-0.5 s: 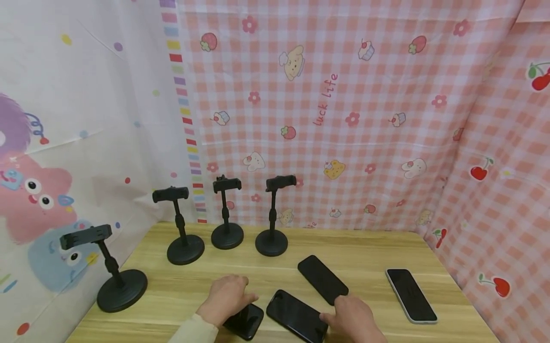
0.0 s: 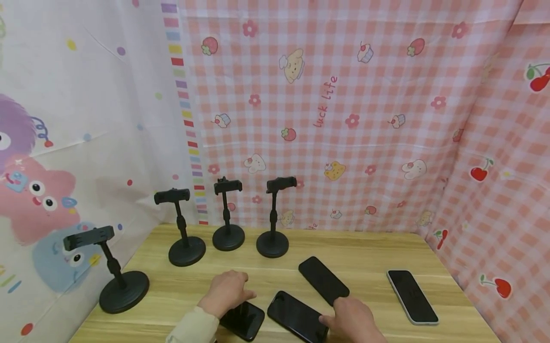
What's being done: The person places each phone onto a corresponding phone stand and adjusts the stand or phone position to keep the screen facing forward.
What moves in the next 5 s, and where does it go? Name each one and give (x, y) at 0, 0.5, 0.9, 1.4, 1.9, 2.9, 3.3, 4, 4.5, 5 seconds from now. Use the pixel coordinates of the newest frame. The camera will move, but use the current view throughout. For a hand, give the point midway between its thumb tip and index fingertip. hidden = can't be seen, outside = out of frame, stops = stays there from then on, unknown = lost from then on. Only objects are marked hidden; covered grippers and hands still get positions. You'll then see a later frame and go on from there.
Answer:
left hand: (251, 283) (251, 274) (252, 268) (254, 257) (259, 247) (269, 231) (271, 225) (274, 217) (276, 206) (275, 208)
right hand: (326, 312) (323, 316) (323, 318) (322, 321) (324, 324) (330, 326) (331, 327) stops

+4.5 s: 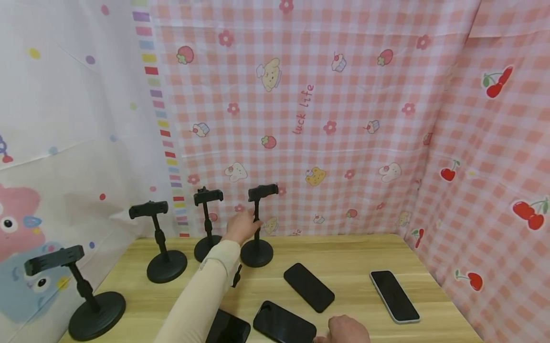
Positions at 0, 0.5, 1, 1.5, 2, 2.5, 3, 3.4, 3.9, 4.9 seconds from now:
black phone stand: (257, 228) (257, 229) (258, 230) (261, 238) (262, 244) (264, 251) (266, 258) (267, 261) stops
left hand: (259, 214) (258, 216) (260, 215) (262, 222) (264, 229) (265, 235) (267, 242) (267, 245) stops
right hand: (320, 336) (321, 335) (321, 335) (318, 336) (316, 334) (312, 334) (311, 333) (309, 334) (300, 328) (294, 333)

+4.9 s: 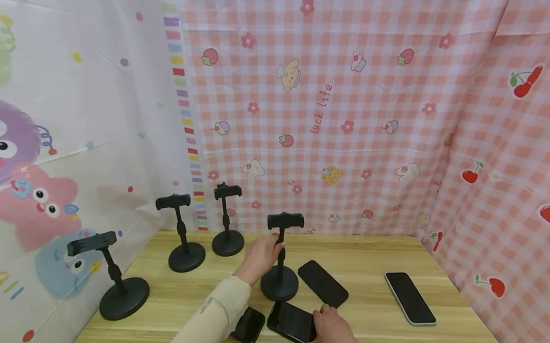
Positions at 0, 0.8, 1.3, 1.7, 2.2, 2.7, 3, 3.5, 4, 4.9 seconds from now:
glossy black smartphone: (297, 324) (297, 324) (298, 326) (301, 327) (305, 323) (310, 308) (310, 305) (311, 303) (315, 294) (314, 283)
right hand: (308, 328) (305, 327) (307, 331) (313, 331) (316, 326) (319, 316) (318, 314) (319, 314) (321, 305) (320, 292)

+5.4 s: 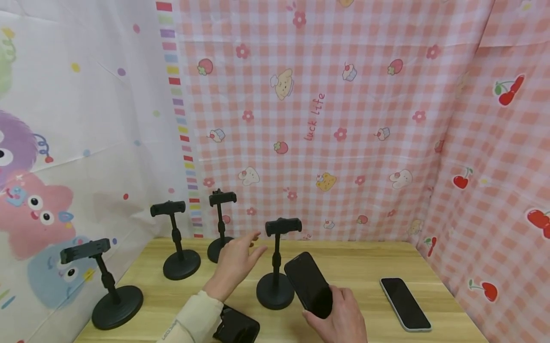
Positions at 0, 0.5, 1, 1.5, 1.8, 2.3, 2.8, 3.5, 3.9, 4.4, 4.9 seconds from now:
glossy black smartphone: (308, 285) (309, 282) (309, 280) (307, 273) (305, 269) (299, 260) (294, 248) (287, 235) (286, 231) (286, 227) (288, 226)
left hand: (264, 237) (265, 230) (270, 228) stops
right hand: (313, 295) (312, 291) (311, 287) (308, 281) (306, 276) (299, 267) (292, 258) (284, 244) (283, 240) stops

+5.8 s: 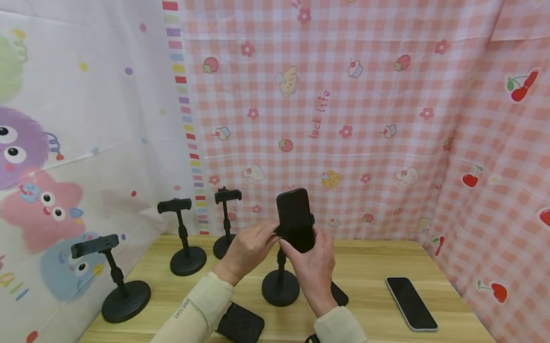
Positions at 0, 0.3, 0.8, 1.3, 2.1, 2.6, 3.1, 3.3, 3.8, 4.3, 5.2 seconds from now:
glossy black smartphone: (296, 221) (296, 221) (296, 220) (297, 221) (287, 220) (286, 220) (286, 219) (286, 219) stops
left hand: (278, 227) (279, 226) (279, 226) (284, 233) (277, 223) (277, 219) (277, 217) (277, 215) stops
right hand: (292, 231) (295, 230) (294, 229) (300, 225) (295, 212) (295, 214) (294, 213) stops

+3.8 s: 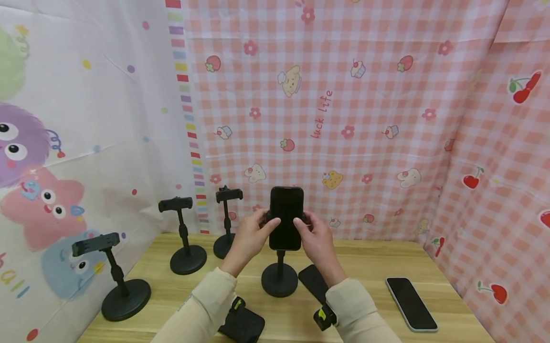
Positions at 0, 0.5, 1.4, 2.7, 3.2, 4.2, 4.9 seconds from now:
left hand: (277, 214) (278, 214) (276, 212) (276, 213) (275, 213) (275, 211) (274, 225)

